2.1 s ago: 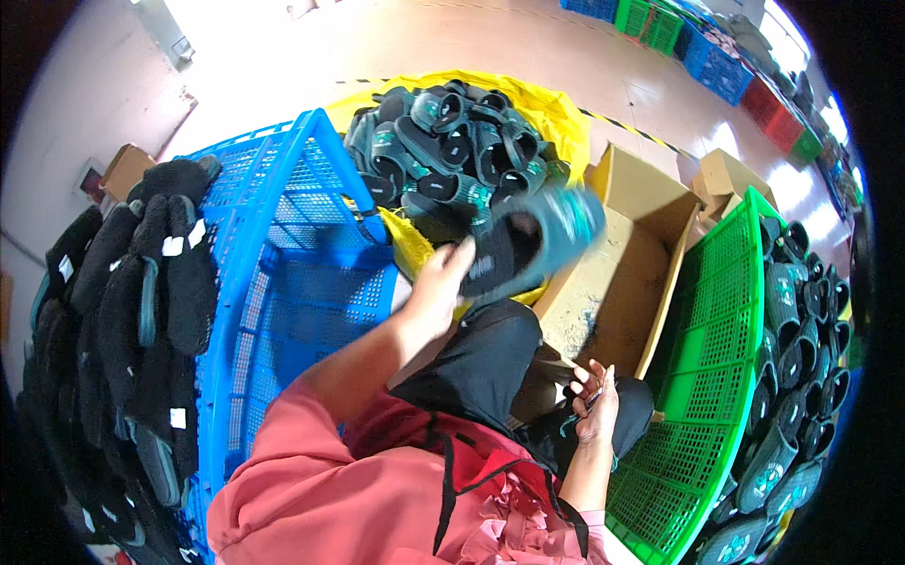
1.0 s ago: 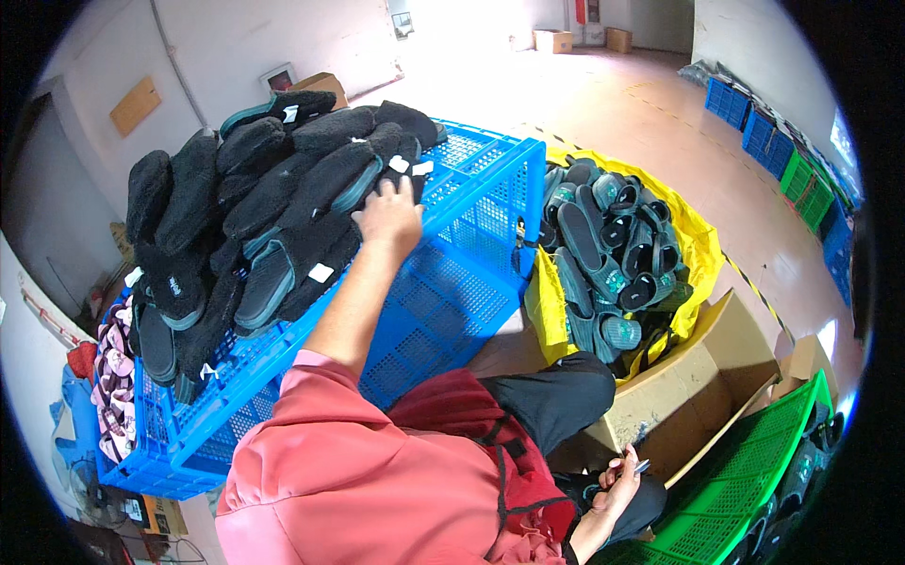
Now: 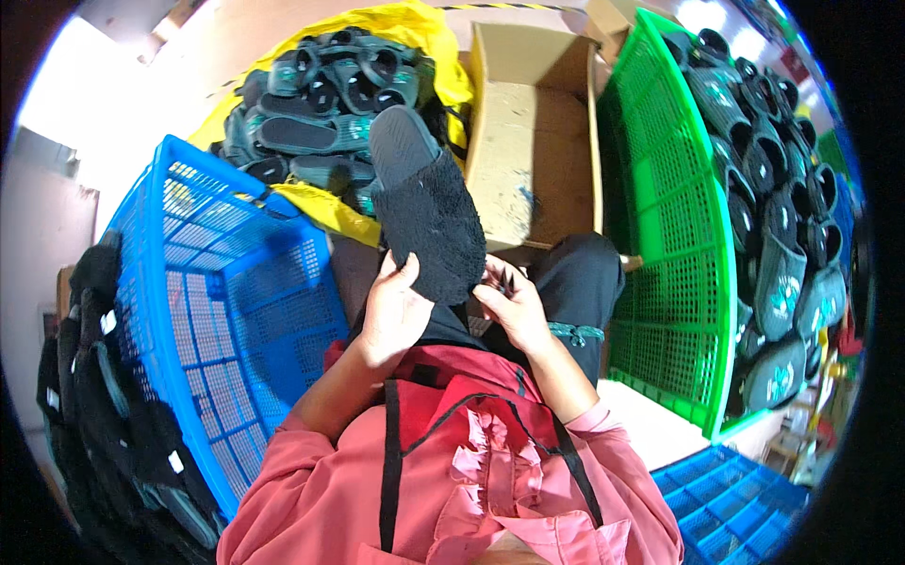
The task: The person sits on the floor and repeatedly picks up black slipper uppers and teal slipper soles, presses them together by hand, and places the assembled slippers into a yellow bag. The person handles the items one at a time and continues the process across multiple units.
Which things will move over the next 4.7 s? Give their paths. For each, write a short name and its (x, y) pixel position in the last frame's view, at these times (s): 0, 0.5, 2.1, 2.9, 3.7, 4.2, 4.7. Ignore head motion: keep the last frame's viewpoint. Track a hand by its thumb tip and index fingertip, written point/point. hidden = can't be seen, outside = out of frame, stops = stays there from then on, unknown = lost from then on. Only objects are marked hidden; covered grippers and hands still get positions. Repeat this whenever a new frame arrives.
teal slipper with black lining: (427, 209) (415, 270) (412, 277) (411, 266) (447, 263) (461, 235) (456, 237)
small metal thread snips: (505, 284) (504, 289) (493, 289) (478, 264) (513, 277) (534, 250) (526, 253)
left hand: (414, 255)/(422, 227) (390, 269)/(394, 262) (456, 258)/(453, 256) (472, 245)/(462, 243) (484, 209)/(478, 203) (458, 150)/(458, 141) (460, 214)/(429, 210)
right hand: (473, 291)/(471, 259) (480, 303)/(476, 273) (475, 303)/(473, 272) (482, 272)/(496, 269) (479, 291)/(488, 257) (513, 247)/(514, 258) (509, 248)/(503, 254)

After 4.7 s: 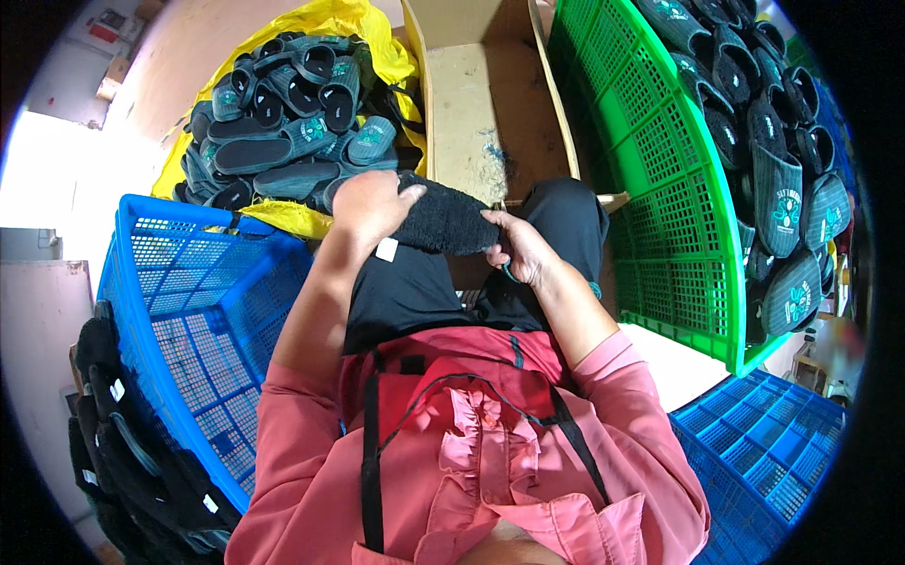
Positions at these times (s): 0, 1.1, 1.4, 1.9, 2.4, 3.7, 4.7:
teal slipper with black lining: (424, 216) (423, 259) (419, 241) (419, 237) (420, 240) (412, 235) (417, 218)
small metal thread snips: (502, 215) (465, 207) (454, 205) (466, 203) (467, 203) (474, 191) hidden
left hand: (422, 191)/(391, 195) (412, 213)/(417, 212) (402, 202)/(387, 202) (404, 257)/(395, 237) (424, 278)/(395, 245) (384, 247)/(371, 242) (405, 192)/(398, 191)
right hand: (482, 214)/(479, 221) (426, 254)/(438, 224) (422, 227)/(425, 215) (433, 217)/(430, 213) (436, 217)/(433, 208) (456, 203)/(461, 189) (420, 217)/(430, 209)

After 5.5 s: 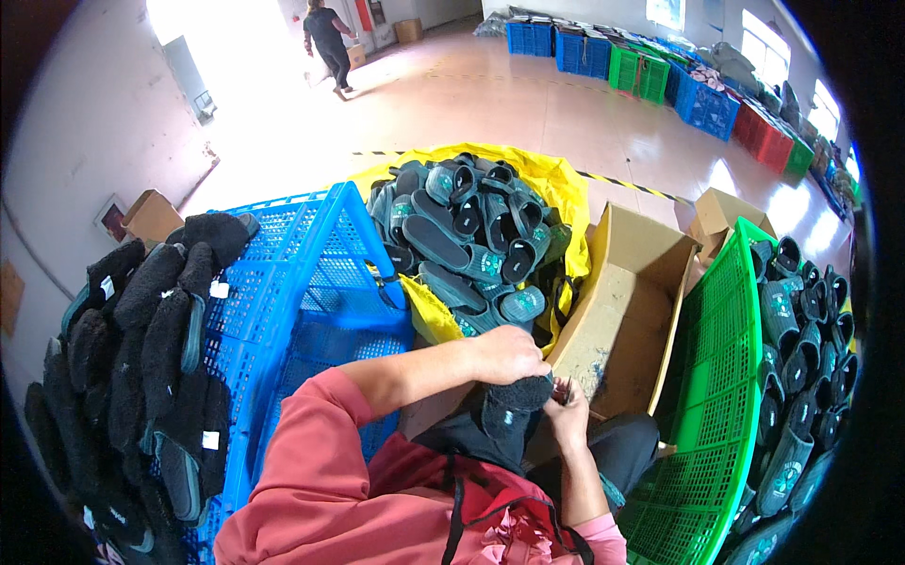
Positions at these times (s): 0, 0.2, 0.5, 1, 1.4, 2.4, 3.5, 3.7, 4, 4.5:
teal slipper with black lining: (515, 398) (510, 397) (508, 377) (516, 371) (539, 354) (537, 359) (546, 341) (519, 345) (511, 368) (514, 382)
small metal thread snips: (563, 391) (556, 387) (555, 390) (563, 382) (573, 382) (576, 382) (550, 392) (596, 403) (615, 385) (613, 383)
left hand: (530, 371)/(530, 364) (530, 376)/(527, 366) (510, 415)/(518, 382) (518, 398)/(529, 372) (544, 379)/(542, 375) (550, 386)/(547, 381) (554, 364)/(564, 343) (528, 370)/(544, 352) (535, 383)/(555, 360) (529, 398)/(552, 378)
right hand: (543, 395)/(550, 383) (540, 390)/(547, 383) (539, 396)/(545, 389) (544, 390)/(550, 387) (550, 391)/(555, 386) (560, 384)/(563, 382) (537, 392)/(540, 388) (578, 390)/(579, 382) (601, 374)/(593, 358) (599, 377)/(583, 359)

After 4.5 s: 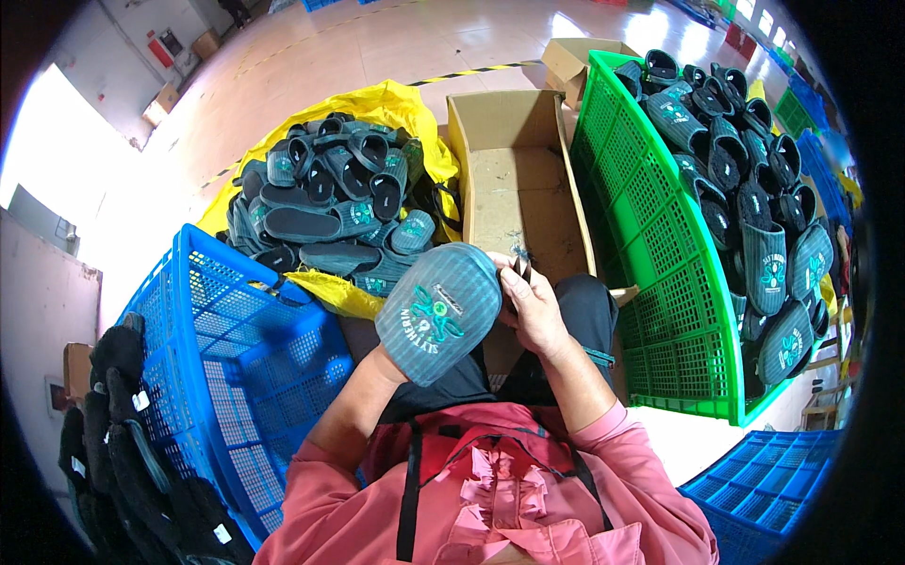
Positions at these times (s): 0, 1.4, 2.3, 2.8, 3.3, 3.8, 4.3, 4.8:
teal slipper with black lining: (438, 311) (527, 326) (297, 189) stops
small metal thread snips: (522, 270) (597, 268) (645, 278) (583, 253) (584, 260) (580, 261) (581, 259) (586, 256)
left hand: (451, 324)/(463, 292) (445, 352)/(429, 315) (378, 230)/(385, 220) (307, 274)/(285, 245) (142, 320)/(130, 306) (146, 317)/(139, 320) (153, 308)/(148, 305) (170, 335)/(168, 321)
right hand: (502, 272)/(478, 261) (580, 266)/(569, 268) (630, 264)/(625, 262) (560, 262)/(553, 255) (562, 267)/(555, 261) (560, 268)/(553, 263) (557, 263)/(551, 257) (563, 262)/(556, 255)

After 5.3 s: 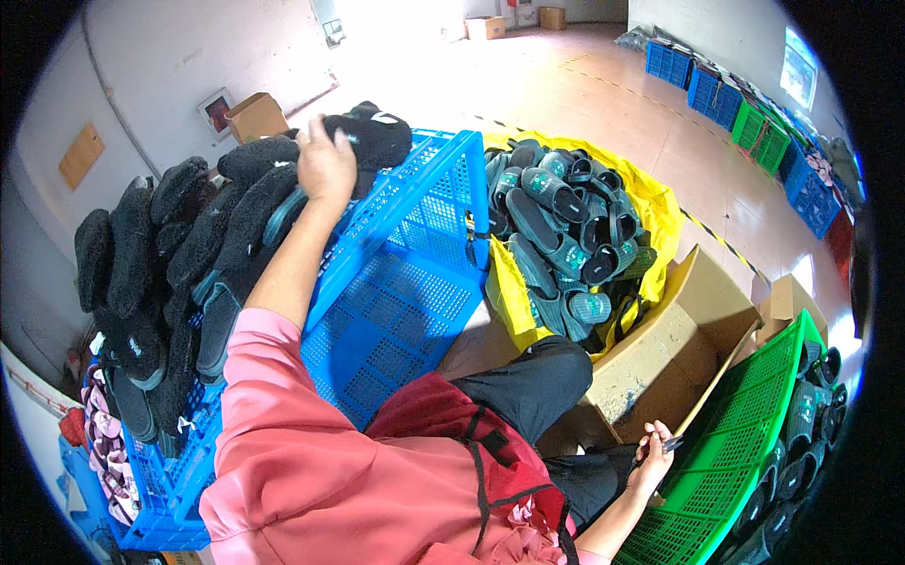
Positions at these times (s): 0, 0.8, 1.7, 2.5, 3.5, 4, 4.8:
black fleecy inside-out slipper: (361, 140) (387, 108) (594, 377) (550, 414) (549, 413) (548, 412) (541, 417)
small metal thread snips: (669, 445) (673, 445) (618, 450) (589, 450) (581, 424) (584, 419) (586, 445)
left hand: (343, 134)/(324, 117) (368, 145)/(338, 124) (540, 326)/(553, 327) (576, 407)/(582, 400) (590, 406)/(586, 402) (589, 408)/(586, 404) (632, 376)/(648, 377)
right hand: (656, 432)/(657, 423) (658, 432)/(661, 422) (634, 428)/(620, 432) (556, 444)/(577, 428) (583, 427)/(583, 435) (580, 423)/(581, 433) (562, 444)/(569, 435)

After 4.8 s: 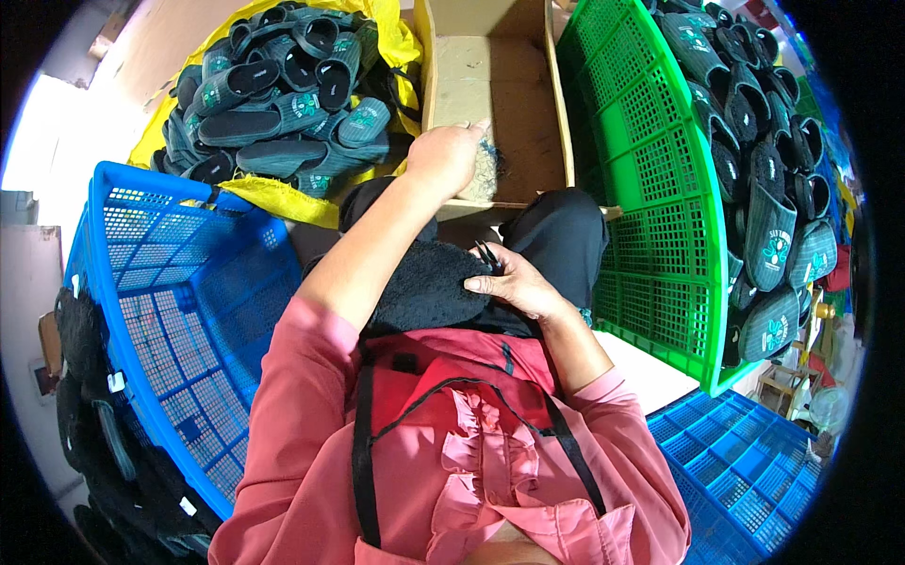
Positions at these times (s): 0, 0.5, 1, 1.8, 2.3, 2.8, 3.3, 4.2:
black fleecy inside-out slipper: (417, 287) (415, 282) (432, 248) (412, 186) (435, 186) (505, 185) (462, 234) (426, 247)
small metal thread snips: (488, 258) (485, 254) (509, 199) (497, 163) (534, 150) hidden hidden hidden
left hand: (459, 149)/(478, 133) (466, 132)/(463, 113) (401, 239)/(389, 210) (363, 188)/(390, 181) (404, 214)/(403, 175) (475, 194)/(477, 172) (442, 209)/(454, 219) (392, 225)/(390, 216)
right hand: (465, 285)/(463, 264) (465, 274)/(463, 260) (490, 197)/(480, 208) (461, 165)/(454, 165) (508, 141)/(495, 146) (525, 179)/(542, 150) (482, 259)/(496, 221) (419, 263)/(435, 235)

